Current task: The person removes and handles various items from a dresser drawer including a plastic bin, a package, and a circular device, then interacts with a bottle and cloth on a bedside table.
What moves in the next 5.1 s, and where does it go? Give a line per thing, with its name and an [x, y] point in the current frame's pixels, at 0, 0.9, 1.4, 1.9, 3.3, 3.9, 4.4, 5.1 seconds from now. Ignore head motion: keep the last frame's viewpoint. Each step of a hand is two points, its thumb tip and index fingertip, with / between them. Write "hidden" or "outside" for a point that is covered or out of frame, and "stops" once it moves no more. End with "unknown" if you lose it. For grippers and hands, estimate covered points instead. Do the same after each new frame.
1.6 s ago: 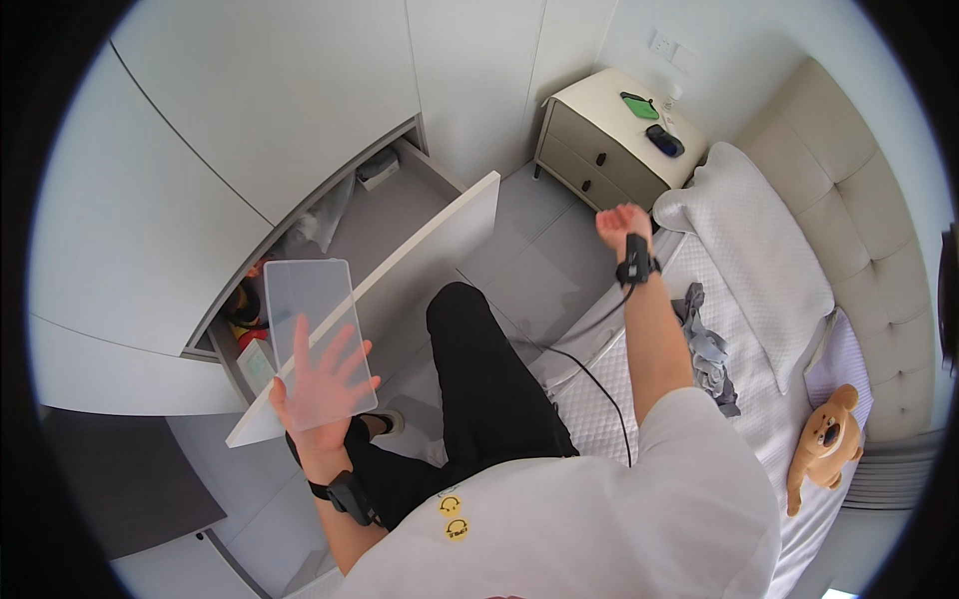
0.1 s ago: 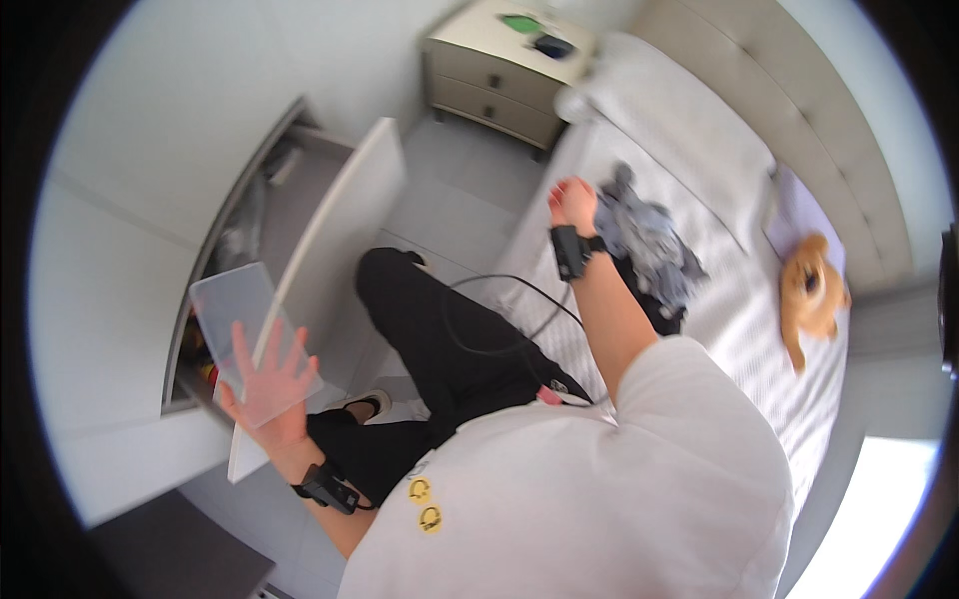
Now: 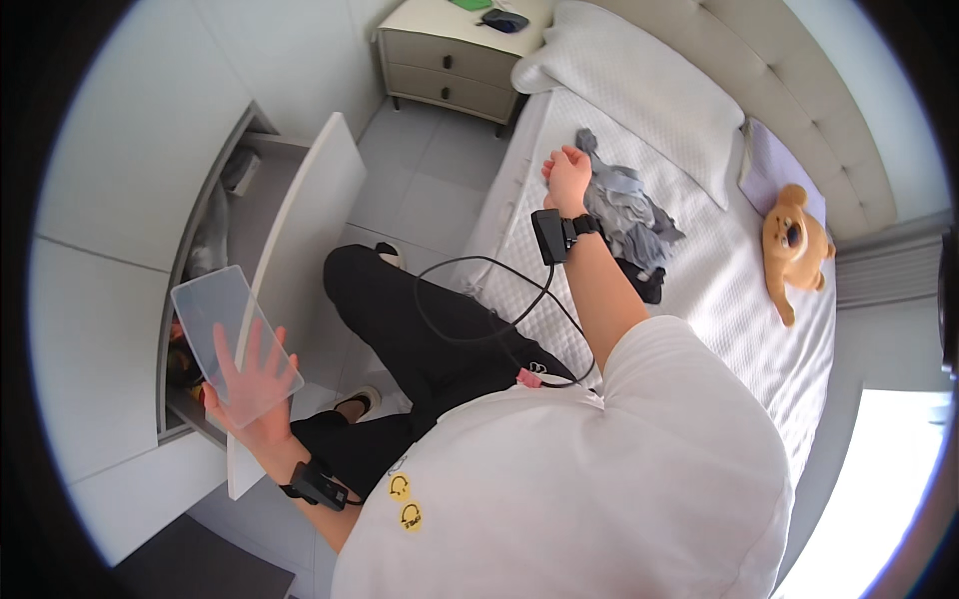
clear plastic lid: [235, 344] [238, 350] [234, 364] [229, 370] [239, 388] [246, 200] hidden hidden
bundle of gray and black clothes: [628, 222] [587, 192] [610, 158] [544, 99] [228, 290] stops
wide white drawer: [285, 285] [285, 285] [285, 285] [285, 285] [285, 285] [285, 285] [284, 306] [263, 293]
left hand: [200, 384]/[219, 325] [204, 388]/[223, 329] [204, 407]/[218, 347] [202, 414]/[213, 356] [215, 435]/[221, 380] [228, 432]/[246, 389] [219, 423]/[248, 387] [192, 398]/[217, 366]
right hand: [552, 155]/[559, 150] [585, 210]/[621, 200] [627, 164]/[640, 165] [566, 92]/[580, 78] [235, 339]/[238, 347] [258, 204]/[260, 208] [276, 224]/[277, 225] [264, 258]/[252, 238]

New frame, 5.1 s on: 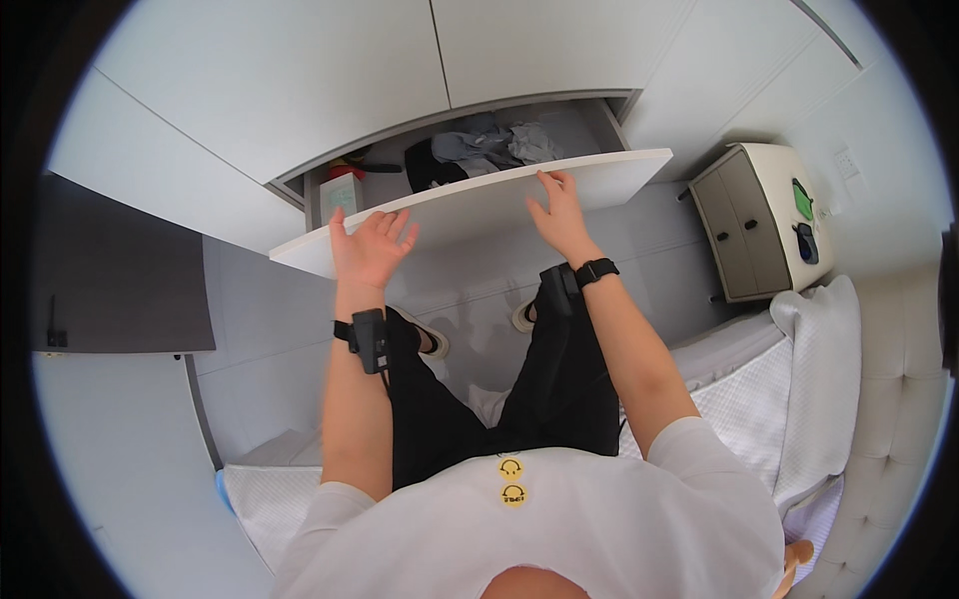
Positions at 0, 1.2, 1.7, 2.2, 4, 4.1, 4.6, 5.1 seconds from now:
wide white drawer: [470, 198] [446, 174] [446, 174] [446, 174] hidden hidden hidden hidden
dark gray and blue cloth: [806, 243] [806, 243] [806, 243] [807, 243] [821, 254] [836, 262] [831, 268] [837, 234]
left hand: [341, 208]/[389, 210] [410, 210]/[427, 206] [523, 205]/[525, 214] [657, 175]/[659, 182] [800, 191]/[797, 197] [807, 198]/[805, 202] [789, 225]/[786, 220] [790, 218]/[788, 216]
right hand: [533, 199]/[541, 172] [552, 169]/[555, 155] [681, 191]/[676, 201] [788, 246]/[800, 241] [816, 269]/[820, 262] [837, 274]/[841, 270] [831, 268]/[834, 272] [829, 238]/[832, 229]

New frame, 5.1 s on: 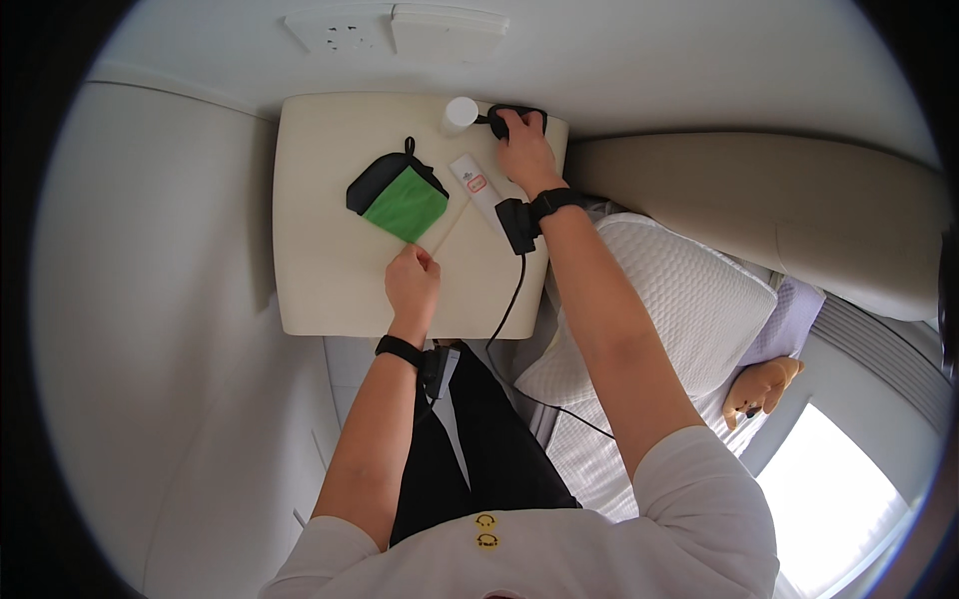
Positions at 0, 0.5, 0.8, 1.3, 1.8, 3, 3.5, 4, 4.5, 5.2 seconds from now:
dark gray and blue cloth: [515, 121] [529, 236] [535, 256] [489, 127] [545, 202] [509, 270] [490, 265] [490, 265] [490, 265] [479, 165]
thin wooden stick: [450, 229] [466, 212] [462, 195] [472, 212] [495, 216] hidden [421, 93] [388, 148] [361, 202] [379, 196]
white tube with red label: [479, 190] [479, 190] [479, 190] [479, 190] [510, 214] [517, 198] [516, 199] [507, 191] [524, 127] [524, 127]
small clear bottle with white cap: [457, 117] [457, 117] [457, 117] [457, 117] [457, 117] [457, 117] [445, 123] [404, 161] [385, 245] [411, 227]
left hand: [430, 263]/[426, 262] [465, 242]/[463, 244] [473, 235]/[471, 230] [470, 253]/[467, 258] [481, 252]/[479, 255] [447, 230]/[441, 223] [462, 132]/[433, 110] [429, 159]/[409, 142] [406, 248]/[383, 227] [422, 223]/[410, 220]
right hand: [510, 143]/[503, 114] [522, 257]/[525, 226] [552, 245]/[549, 215] [495, 152]/[473, 136] [535, 205]/[546, 181] [494, 269]/[520, 243] [492, 204]/[544, 195] [511, 172]/[520, 184] [507, 222]/[528, 202] [469, 173]/[498, 148]

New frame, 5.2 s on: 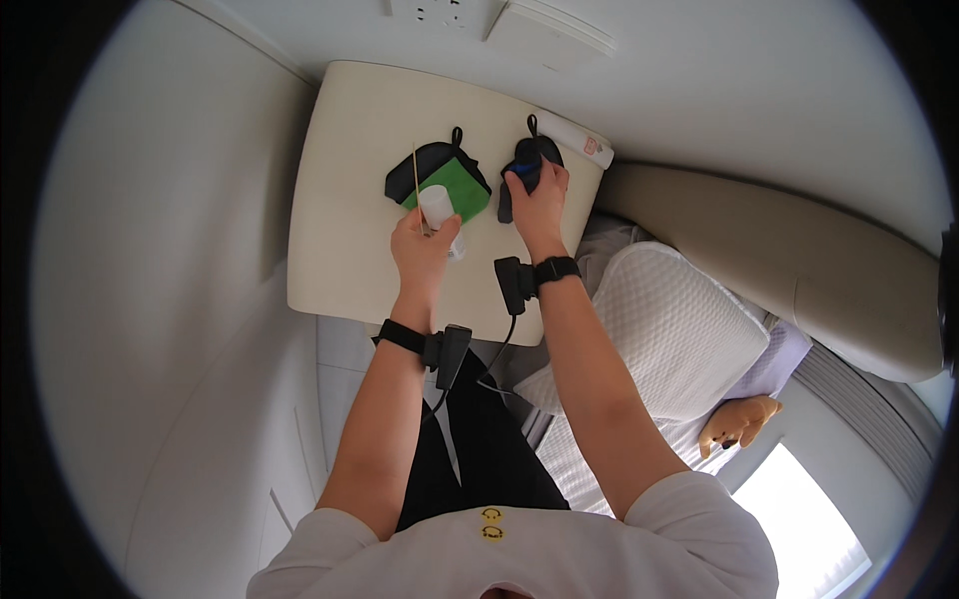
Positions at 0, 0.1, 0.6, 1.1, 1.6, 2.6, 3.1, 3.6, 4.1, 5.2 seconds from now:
dark gray and blue cloth: [527, 171] [515, 156] [347, 91] [494, 167] [545, 257] [546, 282] [465, 317] [464, 296] [293, 357] [438, 390]
green and black cloth: [441, 181] [441, 181] [306, 244] [339, 167] [443, 113] [434, 147] stops
thin wooden stick: [417, 183] [406, 190] [277, 273] [303, 160] [416, 104] [372, 168] [354, 199] [245, 283] [238, 348] [339, 401]
small clear bottle with white cap: [441, 219] [429, 218] [303, 279] [332, 195] [423, 140] [366, 213] stops
left hand: [456, 219]/[442, 212] [445, 224]/[428, 216] [332, 278]/[310, 266] [356, 200]/[337, 176] [436, 152]/[422, 132] [382, 221]/[374, 190] [372, 231]/[358, 191] [273, 312]/[266, 283] [267, 379]/[260, 357] [348, 406]/[365, 382]
right hand: [510, 174]/[543, 154] [495, 160]/[529, 137] [337, 133]/[343, 97] [473, 181]/[478, 164] [518, 253]/[543, 241] [520, 288]/[546, 265] [443, 317]/[463, 301] [457, 294]/[476, 275] [315, 346]/[299, 336] [449, 362]/[443, 352]

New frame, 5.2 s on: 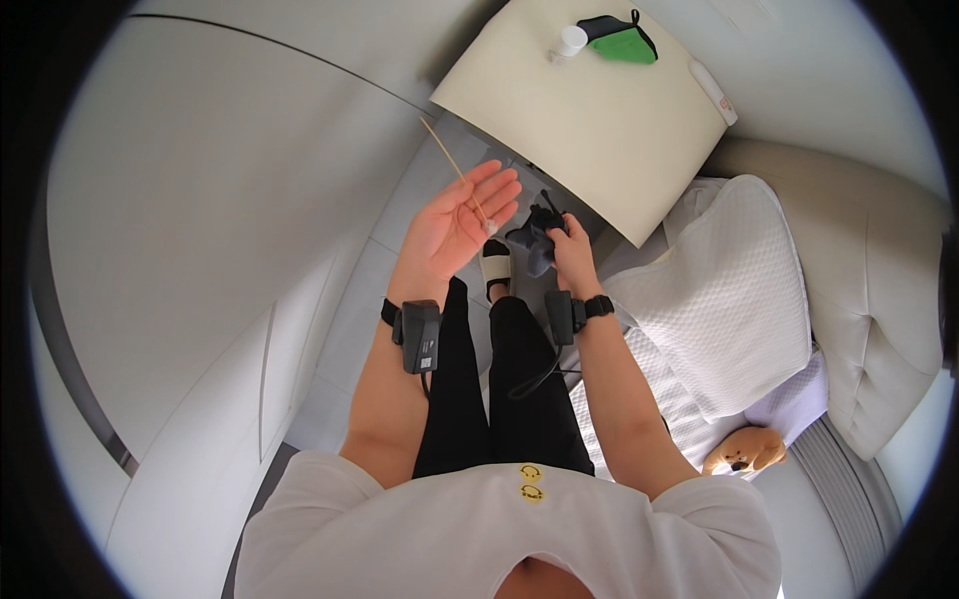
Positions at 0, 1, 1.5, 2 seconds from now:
dark gray and blue cloth: [539, 237] [484, 256] [326, 387] [290, 440]
thin wooden stick: [456, 172] [395, 319] hidden hidden
left hand: [466, 179]/[496, 166] [355, 341]/[379, 325] [298, 457]/[300, 420] [292, 459]/[283, 427]
right hand: [548, 228]/[545, 217] [509, 251]/[487, 245] [329, 378]/[319, 376] [293, 433]/[284, 416]

